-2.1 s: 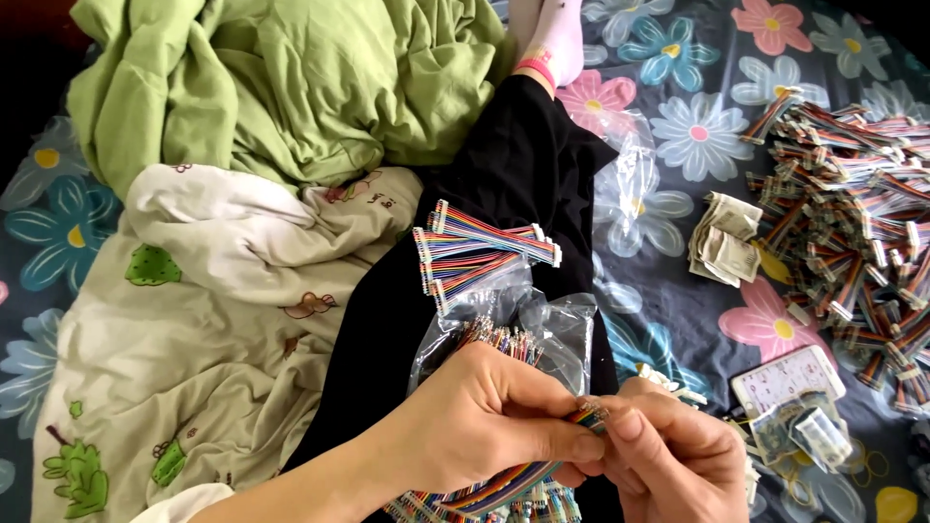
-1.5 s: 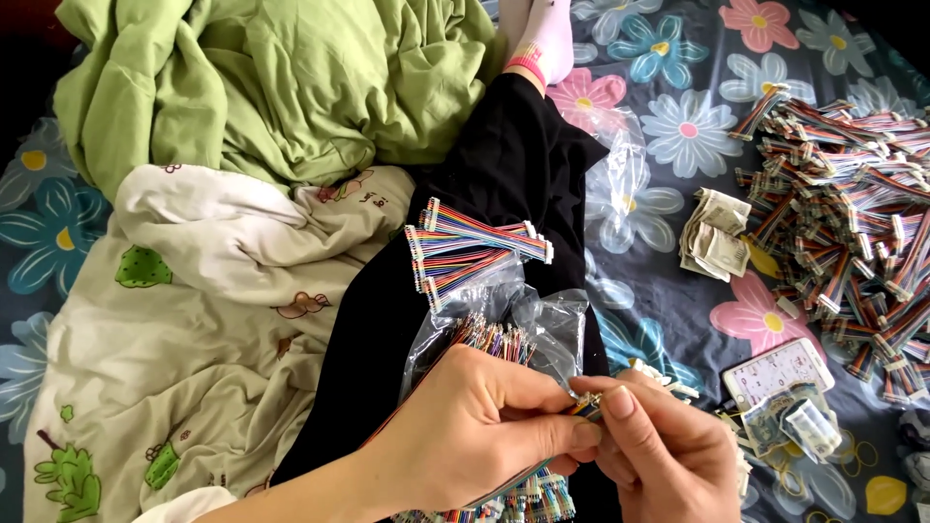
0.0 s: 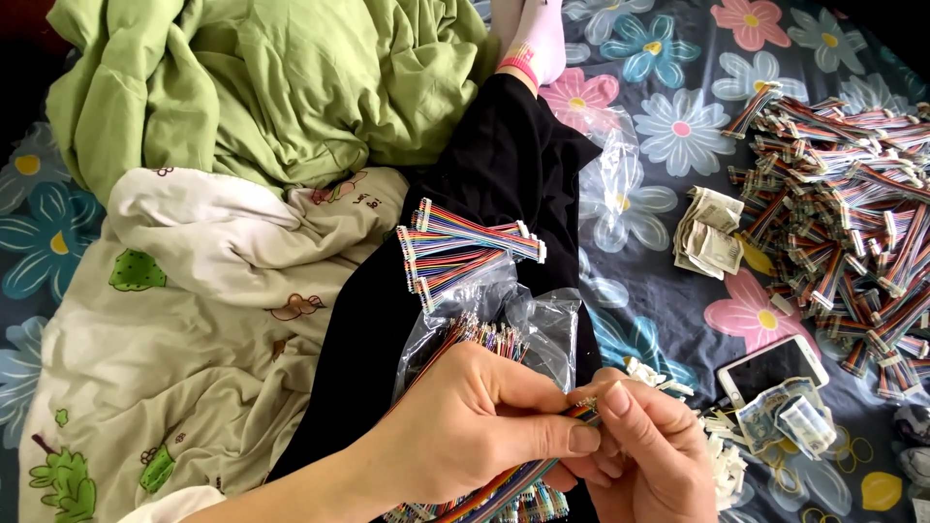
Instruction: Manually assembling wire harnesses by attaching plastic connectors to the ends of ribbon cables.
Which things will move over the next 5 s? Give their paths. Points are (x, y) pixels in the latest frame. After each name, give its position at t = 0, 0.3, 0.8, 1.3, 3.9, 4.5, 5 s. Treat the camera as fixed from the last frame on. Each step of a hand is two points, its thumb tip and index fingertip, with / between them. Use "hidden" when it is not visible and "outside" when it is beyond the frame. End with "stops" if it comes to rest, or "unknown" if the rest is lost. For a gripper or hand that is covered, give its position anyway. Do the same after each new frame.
rainbow ribbon cable: (517, 474) (512, 475) (512, 472) (518, 462) (466, 466) (433, 434) (419, 436)
left hand: (593, 441)/(597, 451) (594, 439)/(588, 460) (591, 420)/(582, 451) (585, 423)/(578, 447) (528, 477)/(514, 499) (527, 449)/(503, 465) (518, 448)/(492, 459)
right hand: (609, 393)/(575, 396) (599, 400)/(569, 386) (596, 388)/(564, 383) (592, 383)/(561, 381) (552, 446)/(548, 424) (569, 446)/(550, 421) (553, 439)/(537, 421)

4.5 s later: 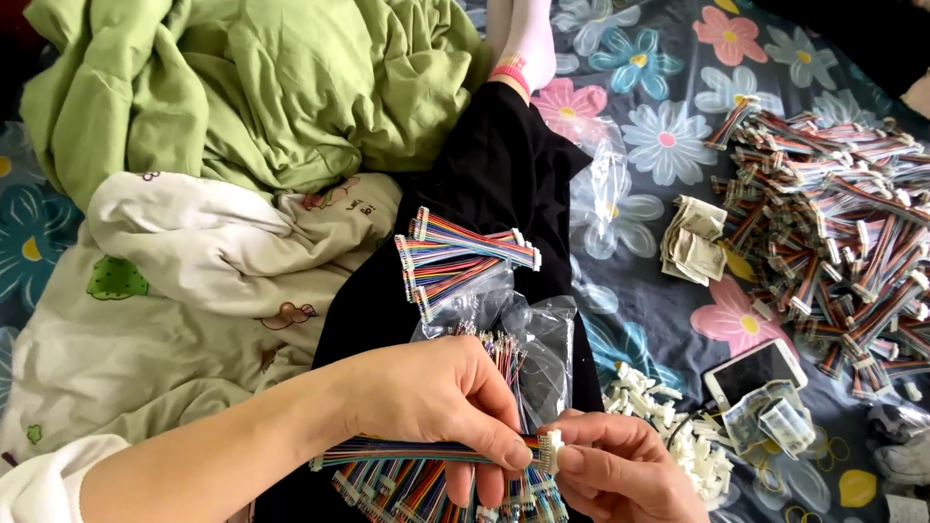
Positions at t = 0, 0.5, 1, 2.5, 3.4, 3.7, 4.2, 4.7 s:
rainbow ribbon cable: (433, 450) (420, 453) (415, 448) (422, 456) (411, 449) (423, 446) (417, 433) (427, 427)
white plastic connector: (554, 449) (543, 447) (534, 452) (525, 434) (511, 443) (524, 442) (525, 433) (530, 435)
left hand: (530, 466)/(507, 482) (520, 464)/(495, 475) (511, 471)/(480, 478) (506, 461)/(475, 469) (496, 451)/(464, 471) (505, 447)/(480, 472) (504, 433)/(472, 436) (510, 433)/(474, 443)
right hand: (565, 458)/(546, 433) (549, 451)/(533, 434) (540, 458)/(528, 447) (520, 442)/(517, 434) (506, 451)/(508, 443) (522, 453)/(518, 444) (525, 446)/(522, 432) (529, 445)/(525, 437)

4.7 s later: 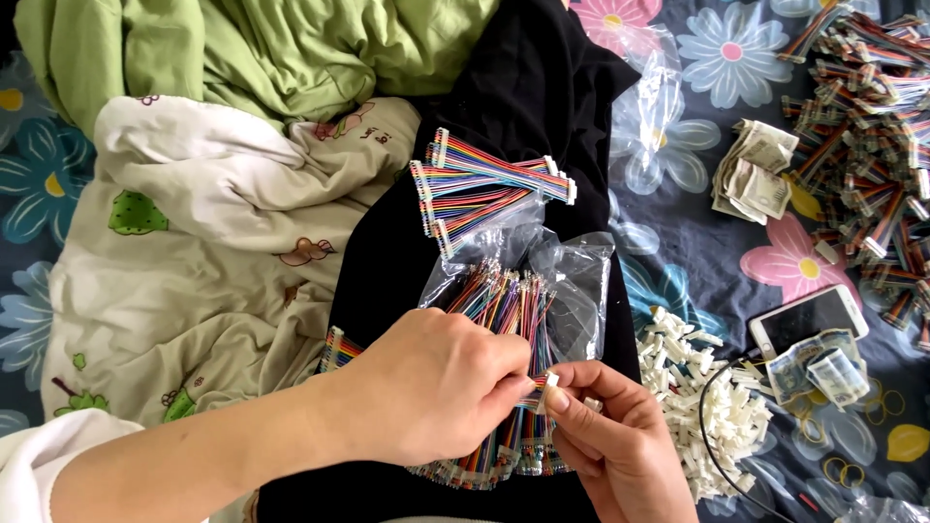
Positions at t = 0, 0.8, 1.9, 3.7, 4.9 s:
rainbow ribbon cable: (436, 372) (437, 368) (446, 361) (517, 157) (517, 157)
rainbow ribbon cable: hidden hidden hidden (617, 405) (558, 338)
white plastic connector: (551, 384) (548, 386) (550, 378) (582, 196) (582, 196)
left hand: (529, 381)/(489, 389) (531, 377)/(481, 389) (523, 383)/(500, 385) (600, 425)/(621, 425) (591, 352)/(610, 355)

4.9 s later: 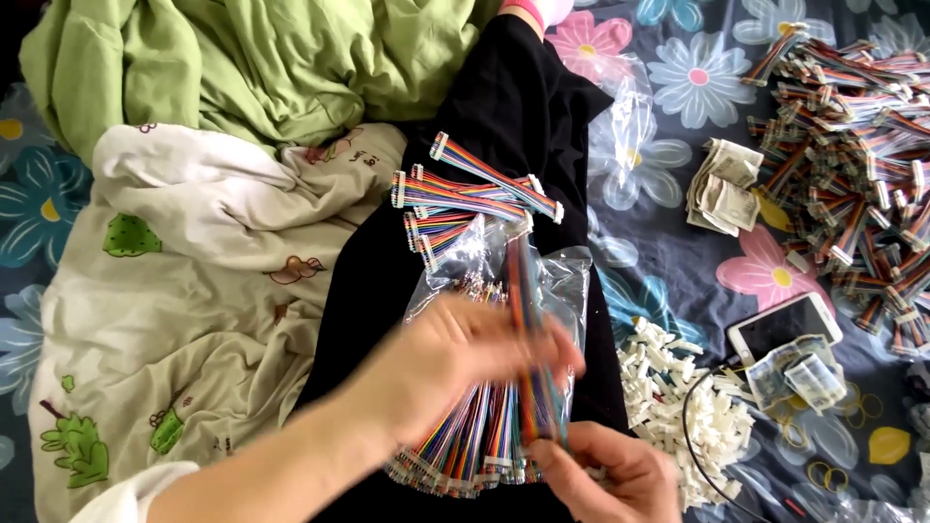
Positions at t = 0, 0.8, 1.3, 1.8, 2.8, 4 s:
rainbow ribbon cable: (532, 341) (492, 451) (489, 460) (492, 459) (489, 461) (431, 439)
left hand: (555, 349)/(575, 352) (568, 418)/(566, 436) (567, 421)/(562, 439) (570, 419)/(565, 441) (564, 419)/(558, 445) (519, 435)/(510, 456)
right hand: (533, 445)/(525, 456) (596, 385)/(559, 359) (582, 386)/(555, 381) (572, 378)/(541, 380) (562, 381)/(541, 386) (542, 416)/(535, 377)

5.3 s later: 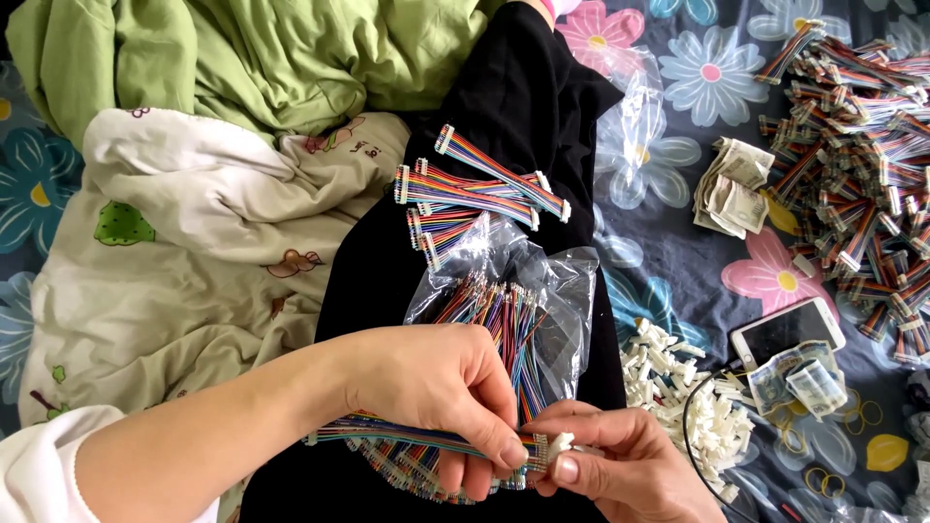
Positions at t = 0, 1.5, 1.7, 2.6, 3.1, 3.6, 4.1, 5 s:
rainbow ribbon cable: (424, 437) (438, 435) (439, 438) (429, 459) (443, 494) outside outside outside
left hand: (521, 467)/(498, 478) (533, 457)/(515, 466) (537, 458)/(515, 467) (536, 460)/(515, 477) (679, 462)/(575, 456) outside outside outside
right hand: (554, 468)/(525, 439) (567, 443)/(539, 418) (566, 436)/(542, 423) (561, 427)/(536, 430) unknown

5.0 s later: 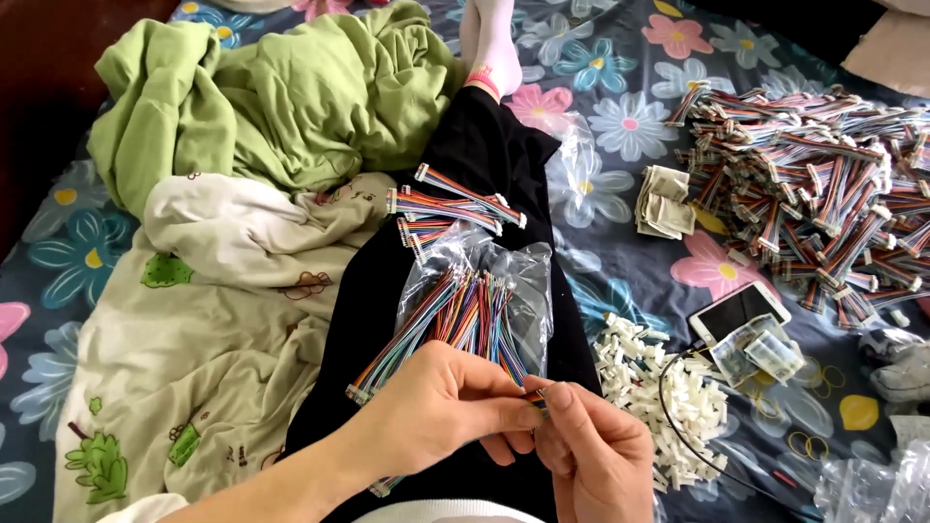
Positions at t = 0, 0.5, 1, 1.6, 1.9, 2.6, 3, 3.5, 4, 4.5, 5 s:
rainbow ribbon cable: (458, 439) (490, 416) (525, 437) (451, 509) (448, 505) (411, 517) (410, 516) (405, 513) (399, 517) stops
white plastic connector: hidden hidden hidden (569, 459) (560, 485) (529, 493) (530, 490) (525, 490) (515, 496) (517, 505) (512, 498)
left hand: (539, 416)/(535, 433) (532, 411)/(516, 432) (543, 426)/(508, 445) (532, 522)/outside (524, 518)/(531, 521) outside outside outside outside outside outside

